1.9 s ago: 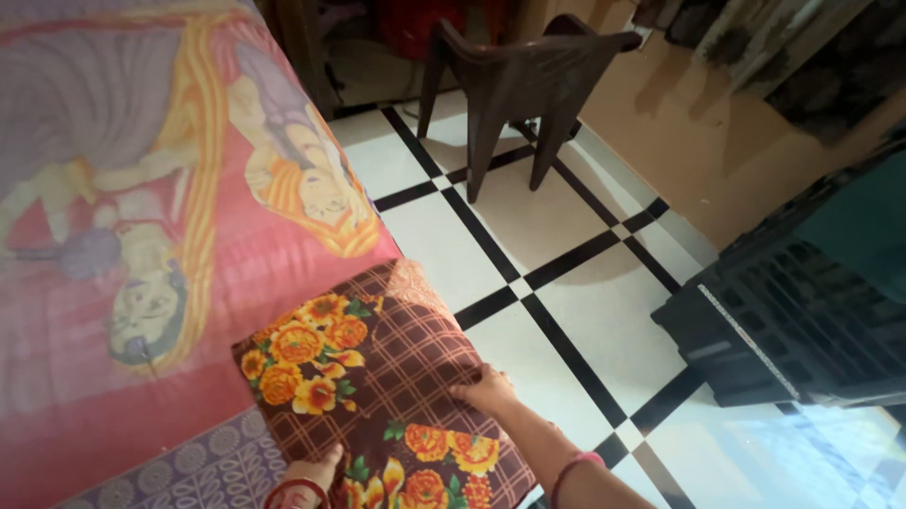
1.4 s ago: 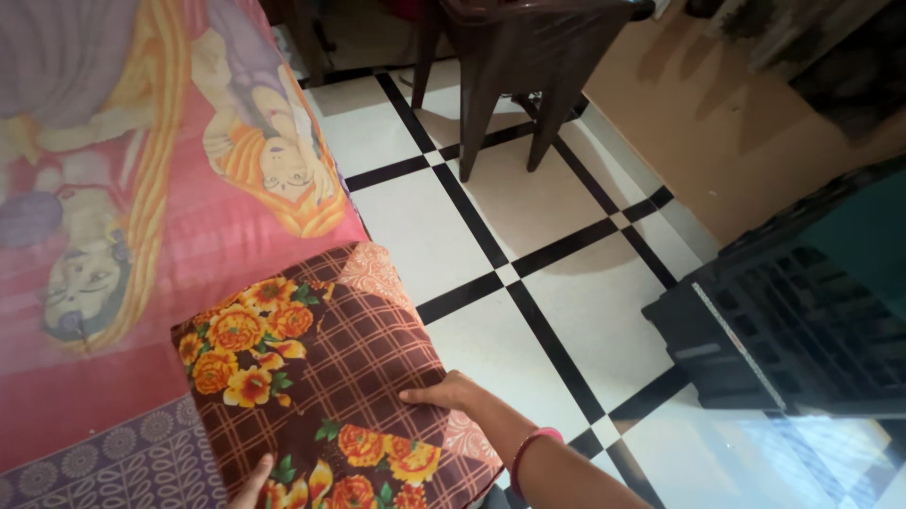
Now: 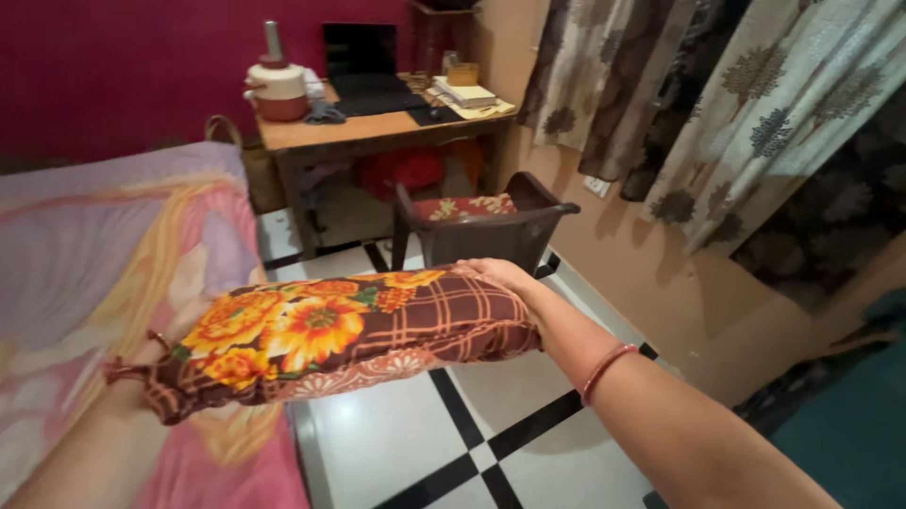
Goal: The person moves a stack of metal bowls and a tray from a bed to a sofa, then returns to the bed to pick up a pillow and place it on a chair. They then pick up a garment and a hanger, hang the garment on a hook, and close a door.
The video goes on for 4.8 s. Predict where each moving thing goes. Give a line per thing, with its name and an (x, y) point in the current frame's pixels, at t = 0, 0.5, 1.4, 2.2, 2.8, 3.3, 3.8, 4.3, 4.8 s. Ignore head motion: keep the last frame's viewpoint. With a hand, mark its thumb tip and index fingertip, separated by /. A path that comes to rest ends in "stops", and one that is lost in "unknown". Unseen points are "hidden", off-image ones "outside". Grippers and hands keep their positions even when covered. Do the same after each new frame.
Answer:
brown floral pillow: (347, 332) (418, 201) (491, 195) (493, 240) (492, 257) (488, 265) (499, 268) (503, 242) (508, 217)
left hand: (227, 295)/(257, 301) (317, 182)/(339, 191) (427, 219)/(442, 227) (425, 266)/(432, 281) (449, 269)/(431, 289) (413, 297)/(391, 302) (421, 300)/(405, 305) (452, 280)/(445, 281) (458, 253)/(444, 263)
right hand: (458, 263)/(441, 279) (505, 164)/(498, 175) (542, 202)/(539, 214) (508, 243)/(512, 247) (514, 261)/(531, 269) (508, 256)/(514, 269) (523, 267)/(536, 273) (508, 242)/(512, 242) (482, 242)/(477, 244)

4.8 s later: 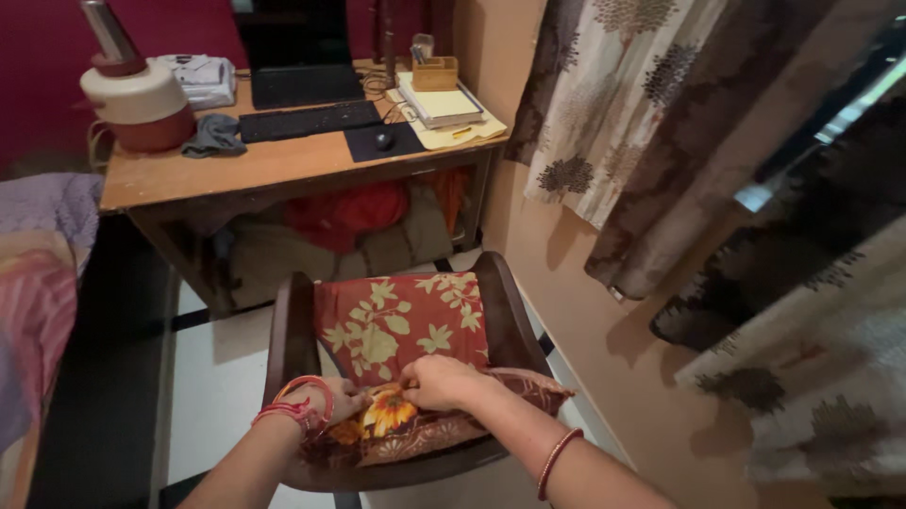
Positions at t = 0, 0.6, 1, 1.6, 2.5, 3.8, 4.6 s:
left hand: (372, 400)/(357, 400) (347, 445)/(389, 373) (351, 437)/(385, 371) (444, 461)/(474, 379) outside outside outside
right hand: (405, 401)/(404, 389) (444, 450)/(409, 378) (442, 445)/(409, 375) (512, 457)/(497, 389) outside outside outside

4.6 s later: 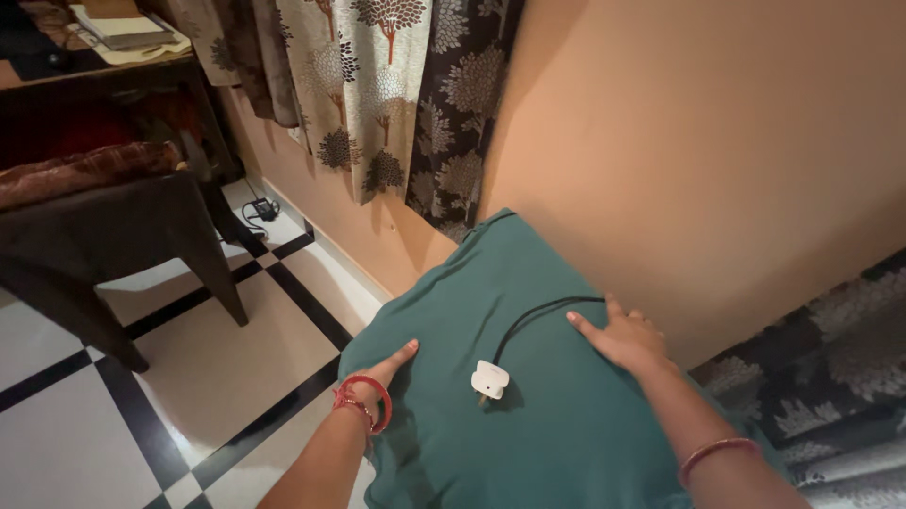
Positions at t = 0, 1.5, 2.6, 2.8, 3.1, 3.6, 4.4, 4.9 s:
green garment: (510, 389) (510, 389) (445, 382) (441, 382) (423, 359) (94, 345) (227, 448) (220, 426)
white plug with black cord: (490, 380) (430, 308) (462, 344) (484, 320) (518, 301) (466, 322) (460, 321) (468, 328)
dark grey air cooler: (517, 417) (437, 393) stops
left hand: (414, 346)/(370, 379) (444, 304)/(446, 291) (409, 320)/(409, 312) (408, 295)/(394, 285) (363, 153)/(354, 158) outside (318, 224)/(318, 219) (290, 232)/(292, 221)
right hand: (570, 317)/(611, 290) (482, 344)/(453, 301) (491, 334)/(486, 329) (508, 313)/(506, 304) (532, 301)/(535, 289) (494, 309)/(494, 299) (485, 315)/(487, 304) (489, 315)/(486, 295)

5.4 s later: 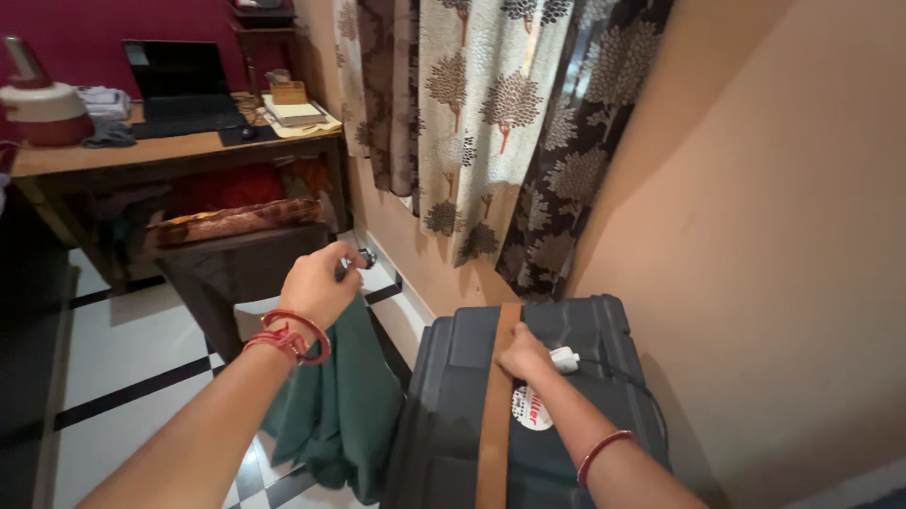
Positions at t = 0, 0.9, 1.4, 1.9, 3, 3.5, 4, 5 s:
green garment: (340, 403) (231, 428) (31, 439) (95, 399) (240, 285) (243, 284) (247, 274) (286, 306)
black and tan leather belt: (497, 403) (329, 386) (262, 379) (199, 249) (266, 146) (357, 157) (343, 222) (366, 225)
left hand: (356, 272)/(358, 262) (273, 300)/(303, 293) (187, 315)/(193, 296) (191, 269)/(175, 259) (308, 237)/(310, 222) (309, 219)/(308, 220) (321, 205)/(317, 197) (351, 260)/(348, 243)
right hand: (497, 355)/(515, 329) (249, 314)/(258, 276) (219, 347)/(241, 340) (268, 263)/(269, 248) (303, 114)/(304, 92) (440, 152)/(452, 123) (332, 219)/(341, 192) (409, 172)/(400, 168)

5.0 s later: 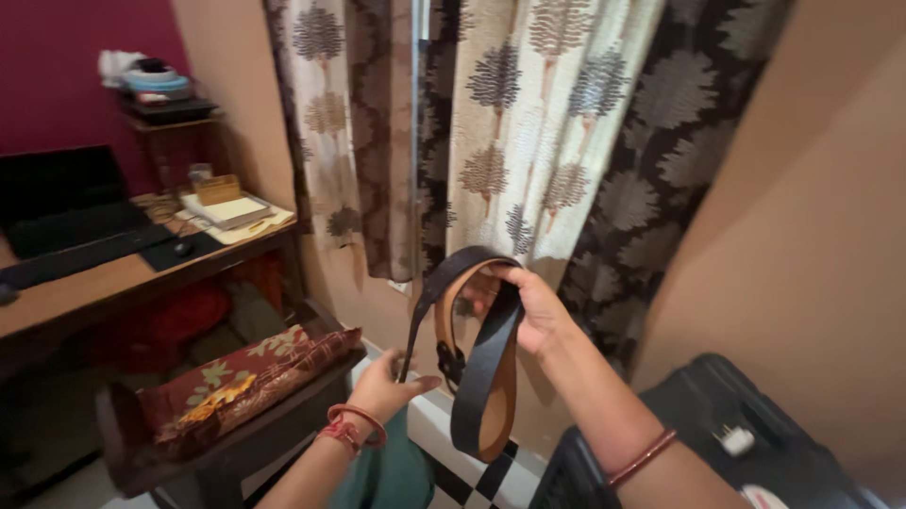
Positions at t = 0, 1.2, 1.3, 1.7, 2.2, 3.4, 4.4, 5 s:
green garment: (389, 474) outside outside outside outside hidden hidden hidden
black and tan leather belt: (478, 346) outside outside outside hidden hidden hidden hidden
left hand: (433, 382)/(411, 358) outside outside outside outside unknown
right hand: (495, 268)/(480, 266) outside/(849, 481) outside outside unknown

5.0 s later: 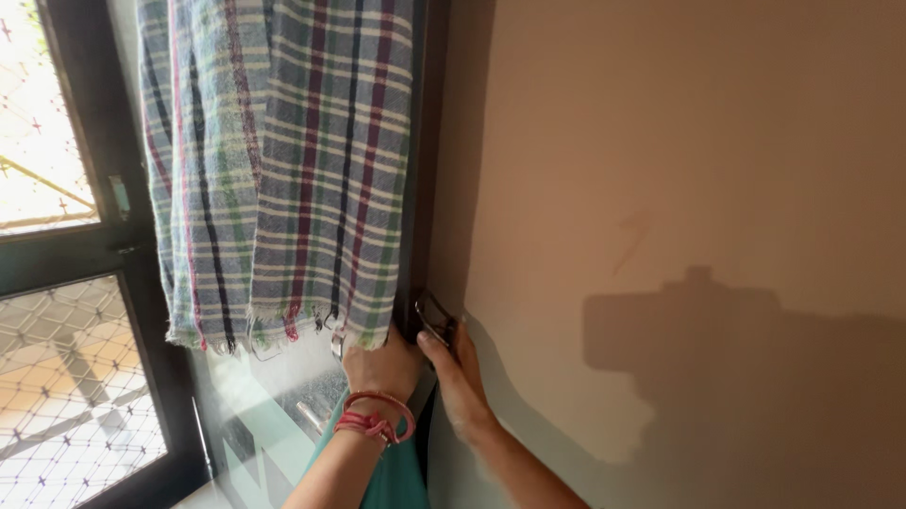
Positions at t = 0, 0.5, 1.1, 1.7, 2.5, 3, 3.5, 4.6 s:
green garment: (389, 474) outside (138, 503) (4, 468) (148, 390) (163, 282) (258, 141) outside
black and tan leather belt: (435, 325) (383, 400) (295, 397) (308, 256) (260, 242) (295, 142) outside outside
dark door with pale panels: (283, 311) (251, 353) (183, 207) (168, 165) (3, 93) stops
left hand: (414, 328)/(397, 320) (334, 437)/(313, 446) (147, 387)/(67, 389) (29, 331)/outside (205, 223)/(216, 243) (236, 68)/(221, 75) outside outside
right hand: (426, 333)/(435, 310) (355, 417)/(381, 376) (273, 435)/(295, 392) (271, 255)/(311, 287) (207, 261)/(277, 251) (223, 116)/(277, 111) outside outside

